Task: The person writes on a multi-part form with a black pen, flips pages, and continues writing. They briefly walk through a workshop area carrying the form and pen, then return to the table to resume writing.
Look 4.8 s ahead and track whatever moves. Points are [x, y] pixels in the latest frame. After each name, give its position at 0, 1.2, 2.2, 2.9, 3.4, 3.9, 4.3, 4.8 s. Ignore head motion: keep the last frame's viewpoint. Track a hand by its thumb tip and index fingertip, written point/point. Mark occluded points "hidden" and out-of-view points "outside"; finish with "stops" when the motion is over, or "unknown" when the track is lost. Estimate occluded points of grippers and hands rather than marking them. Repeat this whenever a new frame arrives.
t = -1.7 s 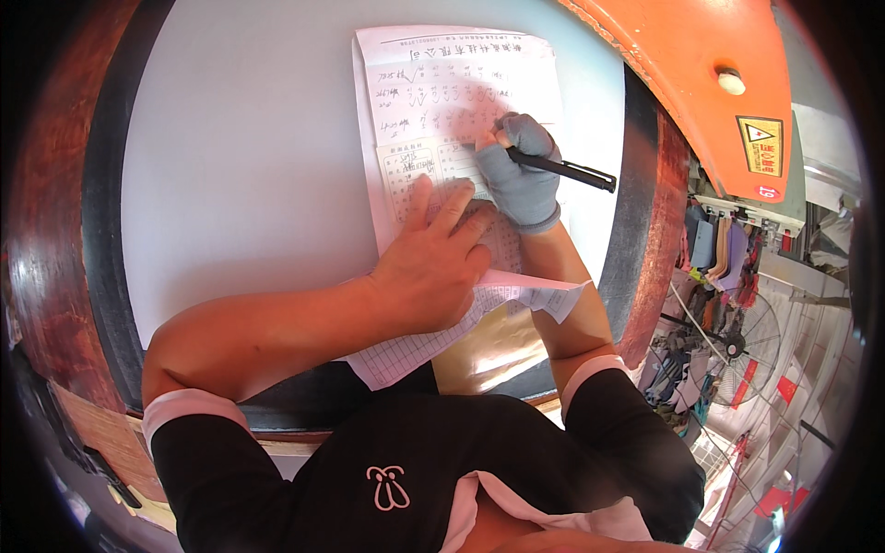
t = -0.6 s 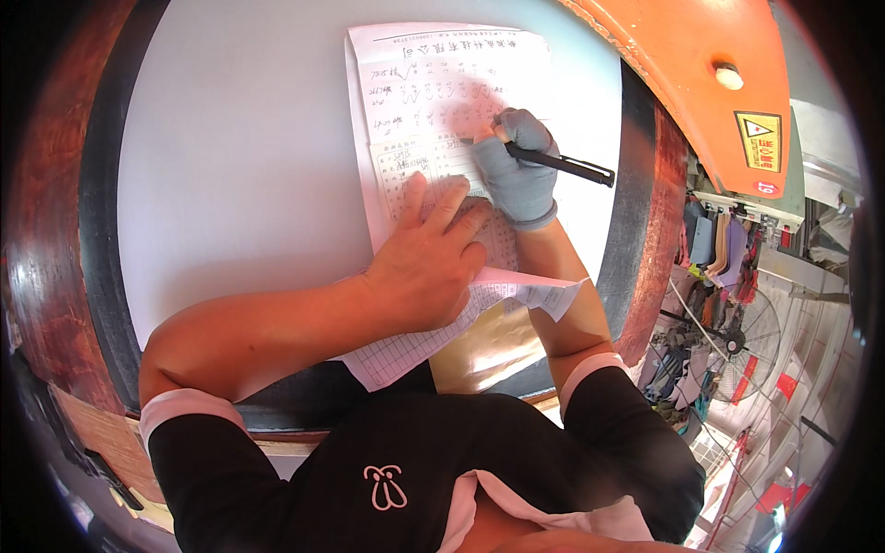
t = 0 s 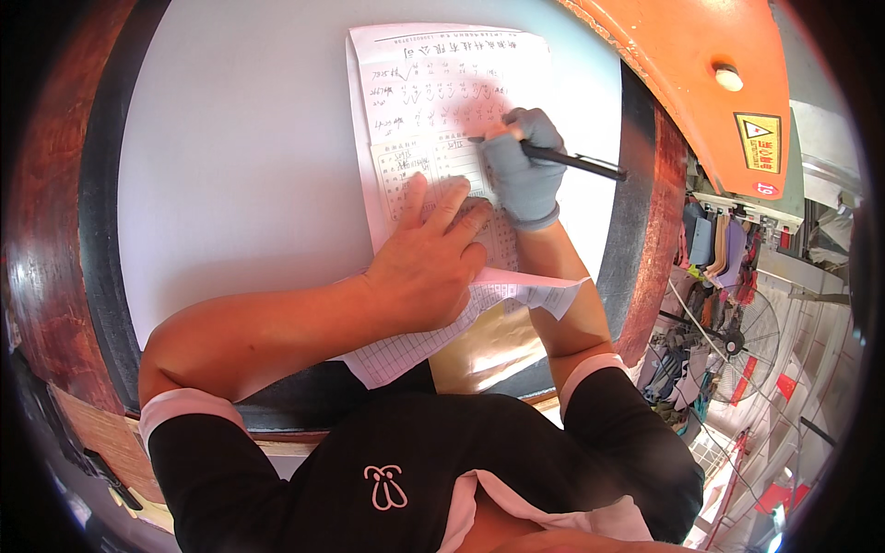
black pen: [550, 155] [539, 176] stops
right hand: [488, 133]/[502, 144] [465, 155]/[490, 161] [466, 154]/[493, 164] [470, 154]/[494, 161] [468, 154]/[493, 163] [472, 156]/[483, 164] [473, 149]/[496, 162] [474, 149]/[497, 165]

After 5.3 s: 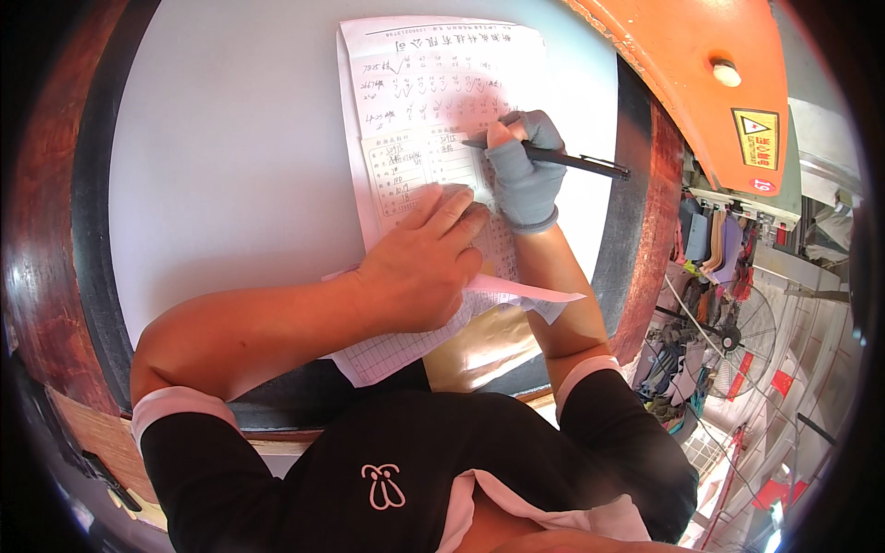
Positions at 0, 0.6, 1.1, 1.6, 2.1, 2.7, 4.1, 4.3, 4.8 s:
right hand: [486, 136]/[501, 140] [484, 140]/[508, 150] [472, 146]/[498, 154] [475, 146]/[496, 151] [475, 148]/[495, 150] [475, 141]/[498, 151] [473, 147]/[494, 152] [472, 151]/[494, 158] [473, 144]/[494, 151]

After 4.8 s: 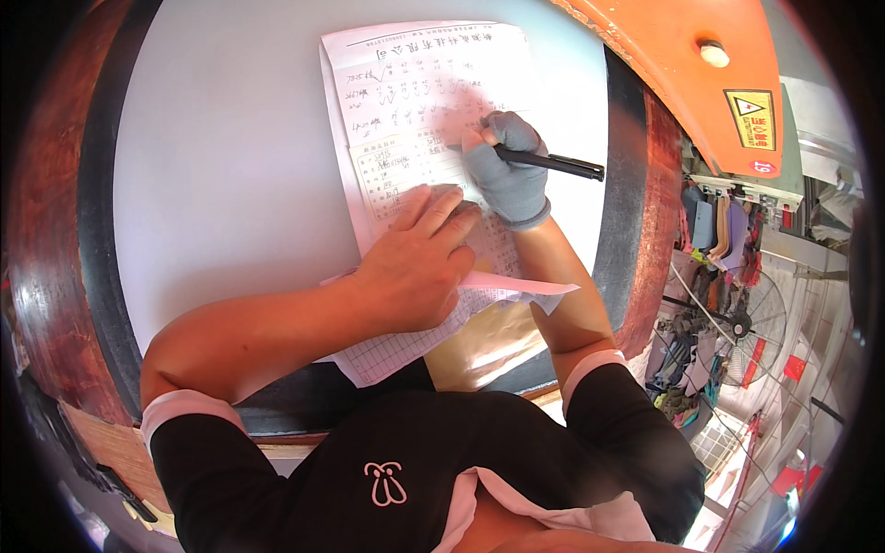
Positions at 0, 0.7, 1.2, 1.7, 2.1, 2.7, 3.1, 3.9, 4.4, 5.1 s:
right hand: [462, 145]/[483, 150] [461, 150]/[480, 157] [462, 141]/[486, 153] [462, 147]/[486, 156] [472, 140]/[494, 147] [463, 147]/[488, 153] [466, 141]/[491, 152] [468, 139]/[496, 154] [482, 137]/[496, 142] [473, 148]/[494, 156]

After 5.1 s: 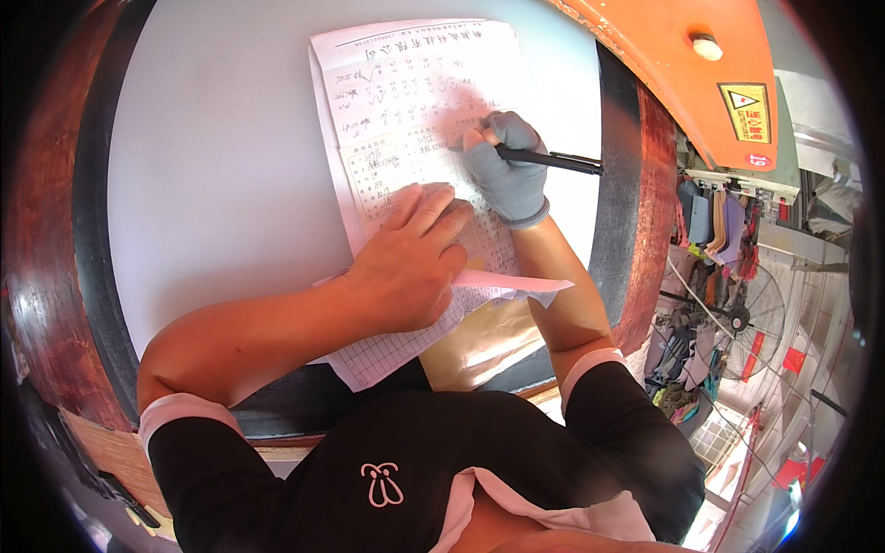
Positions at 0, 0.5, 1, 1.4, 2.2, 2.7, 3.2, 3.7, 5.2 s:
black pen: [534, 158] [532, 158] [532, 158] [532, 159] [528, 168] [546, 152] [550, 121] [499, 99] hidden
stack of white and yellow forms: [436, 167] [436, 167] [436, 167] [436, 167] [436, 167] [436, 167] [436, 167] [436, 167] [427, 207]
white gridded paper slips: [434, 322] [435, 322] [435, 322] [435, 322] [437, 324] [441, 323] [462, 282] [450, 296] [304, 367]
right hand: [464, 146]/[486, 153] [458, 153]/[480, 155] [462, 149]/[488, 155] [463, 143]/[484, 153] [458, 151]/[480, 162] [488, 136]/[501, 139] [484, 111]/[483, 115] [490, 87]/[481, 64] [517, 139]/[500, 136]

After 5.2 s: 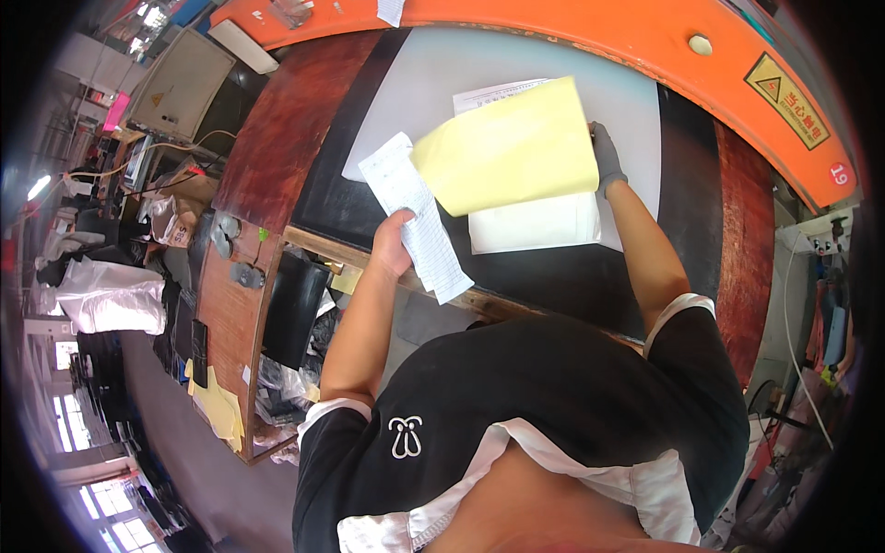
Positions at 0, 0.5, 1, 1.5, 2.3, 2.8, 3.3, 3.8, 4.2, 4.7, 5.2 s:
black pen: hidden [621, 184] [646, 204] [551, 212] [189, 361] [176, 429] [195, 491] [198, 498] [202, 510] [197, 508] [193, 506]
stack of white and yellow forms: [526, 166] [552, 194] [559, 209] [432, 239] [195, 372] [198, 455] [217, 512] [222, 521] [223, 529] [221, 536] [208, 518]
white gridded paper slips: [418, 218] [415, 208] [384, 238] [261, 341] [220, 438] [230, 514] [246, 541] [242, 539] [238, 548] [235, 552] [220, 532]
left hand: [410, 215]/[423, 205] [408, 214]/[407, 198] [375, 251]/[376, 235] [257, 354]/[259, 338] [225, 446]/[220, 438] [217, 501]/[227, 502] [239, 539]/[247, 538] [239, 540]/[241, 539] [237, 549]/[236, 548] outside/[233, 552] [219, 533]/[217, 529]
right hand: [582, 128]/[576, 131] [612, 179]/[616, 167] [619, 196]/[629, 187] [493, 186]/[504, 165] [186, 362]/[177, 359] [182, 442]/[176, 435] [200, 501]/[196, 496] [203, 508]/[198, 504] [203, 517]/[202, 512] [206, 529]/[203, 524] [192, 513]/[192, 508]

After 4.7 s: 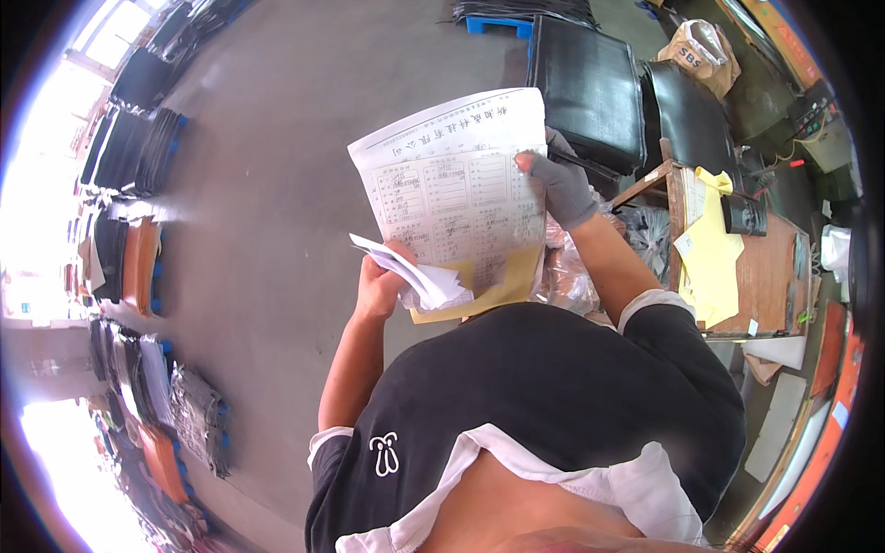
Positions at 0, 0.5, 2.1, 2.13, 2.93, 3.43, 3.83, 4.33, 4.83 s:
black pen: [572, 125] [494, 72] outside outside outside outside outside outside outside
stack of white and yellow forms: [460, 200] [417, 98] outside outside outside outside outside outside outside
white gridded paper slips: [418, 276] [376, 147] outside outside outside outside outside outside outside
left hand: [402, 266]/[412, 265] [367, 142]/[376, 135] outside outside outside outside outside outside outside
right hand: [522, 158]/[522, 138] [451, 58]/[451, 56] outside outside outside outside outside outside outside

